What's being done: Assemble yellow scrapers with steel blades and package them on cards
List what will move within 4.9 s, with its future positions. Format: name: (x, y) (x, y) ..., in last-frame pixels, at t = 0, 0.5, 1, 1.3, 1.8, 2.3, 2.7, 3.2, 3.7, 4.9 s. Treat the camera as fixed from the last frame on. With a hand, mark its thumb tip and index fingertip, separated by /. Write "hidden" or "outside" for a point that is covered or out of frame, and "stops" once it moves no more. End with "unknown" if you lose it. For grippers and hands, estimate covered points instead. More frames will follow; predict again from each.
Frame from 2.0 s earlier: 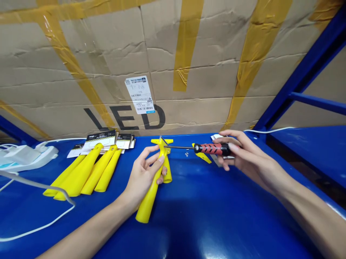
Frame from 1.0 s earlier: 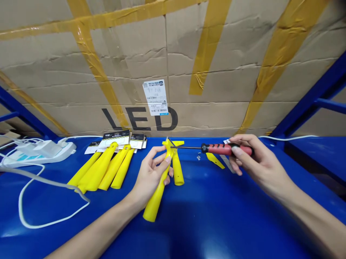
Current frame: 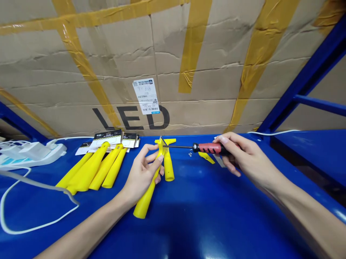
red and black screwdriver: (210, 148) (216, 146) (220, 138) (240, 150) (227, 164) (163, 156) stops
yellow scraper with blade: (151, 181) (152, 180) (152, 175) (167, 168) (185, 163) (192, 165) (202, 155) (181, 140) (178, 135) (214, 173)
black and white packaging card: (224, 139) (224, 139) (224, 139) (224, 139) (224, 139) (232, 146) (243, 141) (217, 139) (205, 149) (194, 146)
left hand: (169, 155)/(160, 151) (171, 153)/(160, 147) (173, 150)/(166, 139) (189, 148)/(181, 138) (203, 142)/(202, 143) (200, 136)/(203, 153) (190, 134)/(195, 137) (172, 129)/(173, 129) (173, 125)/(174, 125) (184, 129)/(185, 135)
right hand: (219, 136)/(216, 145) (212, 156)/(213, 146) (224, 136)/(221, 139) (222, 153)/(226, 142) (214, 155)/(218, 154) (234, 153)/(230, 147) (243, 146)/(244, 147) (219, 140)/(223, 153) (206, 153)/(206, 140) (195, 151)/(195, 144)

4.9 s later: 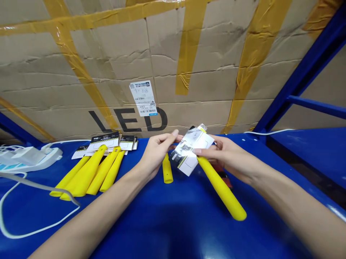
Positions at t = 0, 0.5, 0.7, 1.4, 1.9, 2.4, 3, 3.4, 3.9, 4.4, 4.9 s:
yellow scraper with blade: (212, 175) (179, 152) (179, 152) (129, 154) (85, 171) (79, 174) (72, 177) (73, 176) (71, 179) stops
black and white packaging card: (191, 149) (200, 124) (200, 126) (154, 128) (95, 139) (82, 147) (74, 150) (77, 150) (77, 150) (77, 149) (81, 149)
yellow scraper on card: (86, 171) (86, 171) (86, 171) (86, 171) (86, 171) (86, 171) (86, 171) (84, 173) (82, 175) (79, 173) (77, 173)
left hand: (181, 131)/(182, 137) (175, 134)/(186, 143) (190, 147)/(189, 147) (128, 149)/(135, 146) (72, 138)/(79, 148) (81, 151)/(83, 155) (84, 159)/(78, 161) (85, 159)/(80, 161) (85, 155)/(81, 159) (83, 150)/(75, 157) (85, 155)/(80, 153)
right hand: (193, 153)/(192, 146) (198, 124)/(201, 120) (198, 124)/(203, 123) (159, 126)/(165, 127) (104, 132)/(109, 134) (95, 139)/(97, 138) (97, 144)/(98, 143) (101, 142)/(99, 142) (110, 139)/(108, 140) (112, 139)/(109, 141) (117, 142)/(114, 143)

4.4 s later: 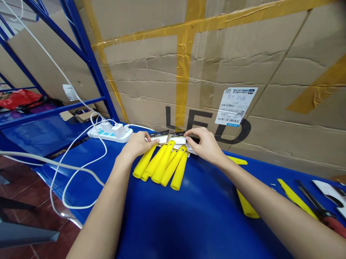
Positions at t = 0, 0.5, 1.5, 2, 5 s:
yellow scraper with blade: (145, 160) (145, 160) (134, 159) (143, 163) (149, 158)
black and white packaging card: (159, 137) (159, 138) (148, 136) hidden (157, 139)
yellow scraper on card: (163, 162) (164, 162) (161, 150) (163, 161) (164, 160)
left hand: (159, 139)/(151, 142) (157, 143)/(153, 140) (145, 140)/(145, 131) (158, 144)/(158, 138) (248, 195)/(249, 192)
right hand: (188, 137)/(184, 138) (194, 143)/(190, 142) (180, 145)/(169, 136) (186, 147)/(172, 141) unknown

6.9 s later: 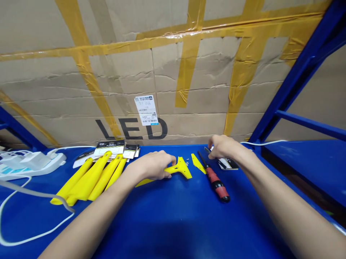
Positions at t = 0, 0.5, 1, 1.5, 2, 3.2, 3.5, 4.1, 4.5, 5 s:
yellow scraper body: (165, 172) (160, 171) (160, 167) (159, 166) (158, 166) (158, 163) (159, 164) (159, 163) (157, 163) (156, 166)
steel blade: (209, 151) (194, 156) (184, 160) (184, 163) (183, 165) (184, 163) (184, 159) (183, 162) (183, 170) (198, 197)
left hand: (169, 177)/(171, 169) (163, 176)/(163, 170) (167, 171)/(167, 165) (165, 171)/(165, 165) (164, 171)/(163, 165) (166, 168)/(165, 163) (167, 169)/(166, 164) (165, 167)/(170, 162) (165, 167)/(167, 162) (160, 172)/(162, 166)
right hand: (213, 158)/(210, 154) (189, 158)/(191, 152) (179, 157)/(184, 152) (177, 156)/(176, 148) (179, 162)/(181, 156) (179, 162)/(178, 149) (178, 156)/(178, 150) (179, 161)/(179, 152) (176, 157)/(178, 146) (192, 184)/(195, 173)

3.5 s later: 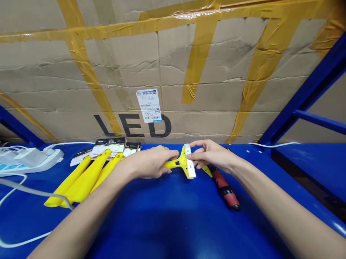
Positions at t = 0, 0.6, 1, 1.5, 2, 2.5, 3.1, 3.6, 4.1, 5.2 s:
yellow scraper body: (162, 166) (162, 165) (160, 164) (159, 168) stops
steel blade: (190, 161) (189, 164) (189, 173) (205, 204) (209, 200) (192, 161) (191, 152) (191, 149) (185, 164) (185, 163)
left hand: (171, 172)/(170, 166) (169, 169)/(174, 164) (169, 170)/(171, 163) (163, 174)/(166, 168) (160, 176)/(163, 169) (159, 175)/(163, 168) (160, 176)/(163, 168) (160, 175)/(164, 167) (165, 173)/(166, 166) (165, 174)/(166, 167)
right hand: (183, 158)/(183, 151) (184, 164)/(185, 153) (182, 159)/(183, 146) (199, 189)/(201, 177) (204, 200)/(195, 181) (188, 161)/(197, 157) (190, 158)/(193, 149) (190, 152)/(190, 148) (180, 163)/(187, 161) (176, 158)/(179, 152)

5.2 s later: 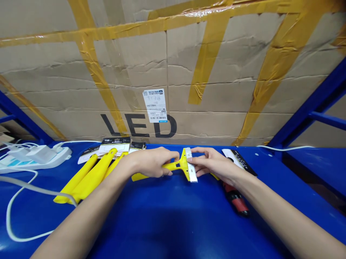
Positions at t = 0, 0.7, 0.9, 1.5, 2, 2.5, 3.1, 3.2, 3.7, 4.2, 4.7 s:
yellow scraper body: (162, 168) (162, 170) (162, 171) (162, 170) (161, 169) (164, 169) (166, 162) (166, 161) (167, 162) (164, 162) (163, 169)
yellow clamp plate: (215, 176) (208, 163) (207, 161) (207, 154) (194, 164) (188, 166) (189, 163) (189, 162) (190, 164) (185, 163) (184, 170)
left hand: (171, 175)/(172, 168) (169, 177)/(170, 171) (170, 178)/(171, 171) (169, 177)/(171, 170) (169, 176)/(169, 169) (172, 176)/(172, 168) (188, 163)/(174, 167) (188, 163)/(173, 166) (189, 164)/(174, 167) (184, 164)/(170, 166) (184, 171)/(170, 174)
right hand: (183, 160)/(184, 153) (210, 166)/(207, 161) (211, 162)/(208, 161) (201, 154)/(211, 152) (189, 163)/(192, 146) (182, 166)/(186, 162) (185, 164)/(193, 159) (185, 164)/(193, 160) (186, 166)/(190, 161) (205, 165)/(201, 165) (205, 171)/(201, 173)

